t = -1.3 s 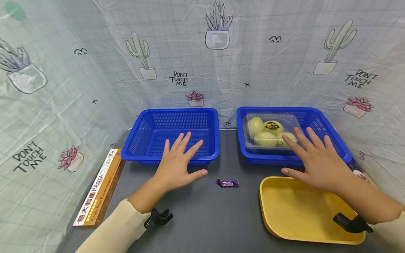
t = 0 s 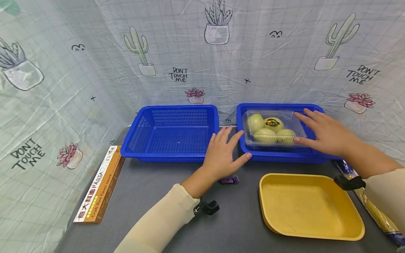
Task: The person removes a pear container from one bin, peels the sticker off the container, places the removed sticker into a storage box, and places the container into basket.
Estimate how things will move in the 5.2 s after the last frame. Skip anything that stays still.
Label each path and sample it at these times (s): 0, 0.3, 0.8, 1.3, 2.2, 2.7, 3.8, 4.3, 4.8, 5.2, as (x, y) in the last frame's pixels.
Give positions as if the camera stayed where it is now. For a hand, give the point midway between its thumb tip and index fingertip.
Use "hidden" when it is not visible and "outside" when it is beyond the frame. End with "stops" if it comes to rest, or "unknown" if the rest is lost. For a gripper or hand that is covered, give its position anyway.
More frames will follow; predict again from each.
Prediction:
clear plastic container of pears: (274, 129) (274, 129) (274, 129) (274, 129) (274, 129) (274, 129) (276, 126) (276, 125) (278, 125) (281, 124)
right hand: (294, 128) (295, 122) (297, 119) (299, 117) (293, 115) (292, 117) (291, 113) (293, 111) (294, 110) (297, 108)

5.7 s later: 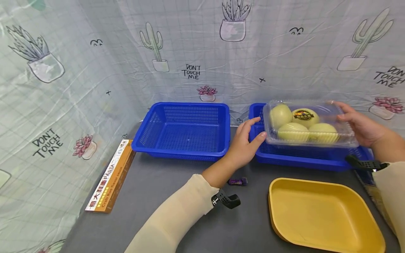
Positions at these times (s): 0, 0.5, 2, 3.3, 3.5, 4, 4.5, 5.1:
clear plastic container of pears: (308, 124) (309, 128) (231, 153) (179, 179) (177, 182) (176, 189) (172, 192) (171, 192)
black and yellow fruit sticker: (304, 115) (303, 119) (228, 145) (177, 172) (176, 175) (174, 184) (171, 186) (170, 186)
left hand: (262, 125) (262, 113) (194, 119) (141, 147) (139, 154) (140, 166) (141, 170) (150, 174)
right hand: (332, 108) (334, 111) (264, 136) (210, 160) (208, 165) (204, 173) (201, 176) (199, 175)

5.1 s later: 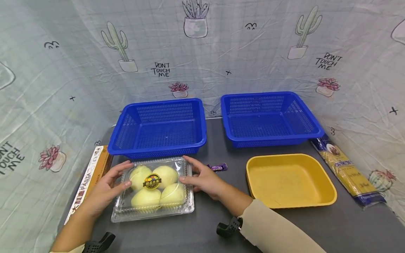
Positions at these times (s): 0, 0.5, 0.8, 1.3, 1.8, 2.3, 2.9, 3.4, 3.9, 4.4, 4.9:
black and yellow fruit sticker: (152, 182) (151, 181) (151, 181) (151, 182) (151, 182) (151, 182) (150, 183) (149, 184) (150, 192) (164, 194) (200, 194)
right hand: (180, 168) (179, 167) (179, 167) (175, 165) (163, 178) (155, 180) (154, 182) (152, 182) (154, 189) (168, 187) (204, 187)

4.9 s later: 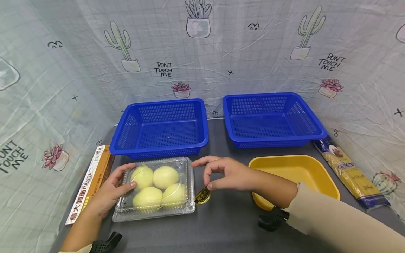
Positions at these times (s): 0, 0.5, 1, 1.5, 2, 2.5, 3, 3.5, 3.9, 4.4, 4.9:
black and yellow fruit sticker: (202, 195) (248, 180) (278, 186) (276, 195) (260, 191) stops
left hand: (134, 174) (134, 174) (134, 175) (132, 174) (132, 175) (125, 167) (109, 155) (107, 147) (107, 142) (109, 143) (113, 143)
right hand: (206, 188) (252, 172) (280, 178) (276, 186) (270, 186) (270, 179) (255, 165) (228, 160) (209, 162) (193, 166) (181, 171)

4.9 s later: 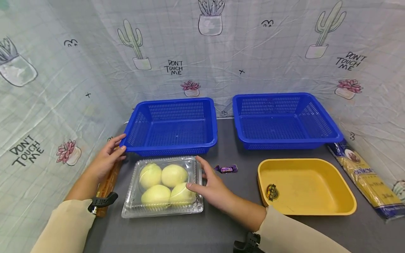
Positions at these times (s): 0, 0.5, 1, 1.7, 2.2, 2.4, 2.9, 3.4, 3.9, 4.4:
clear plastic container of pears: (164, 186) (164, 187) (163, 186) (162, 187) (161, 187) (161, 188) (162, 186) (162, 179) (166, 153) (170, 129)
right hand: (190, 170) (190, 167) (188, 168) (187, 169) (187, 170) (188, 170) (191, 167) (194, 156) (199, 130) (199, 108)

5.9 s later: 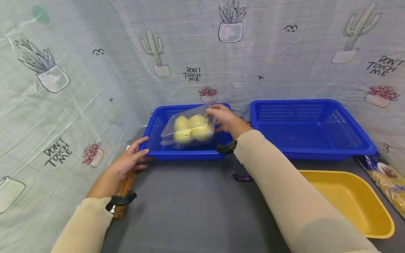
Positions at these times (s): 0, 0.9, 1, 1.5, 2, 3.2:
clear plastic container of pears: (189, 127) (182, 127) (181, 127) (180, 128) (179, 128) (182, 129)
right hand: (208, 110) (198, 106) (196, 107) (196, 108) (198, 112) (204, 119)

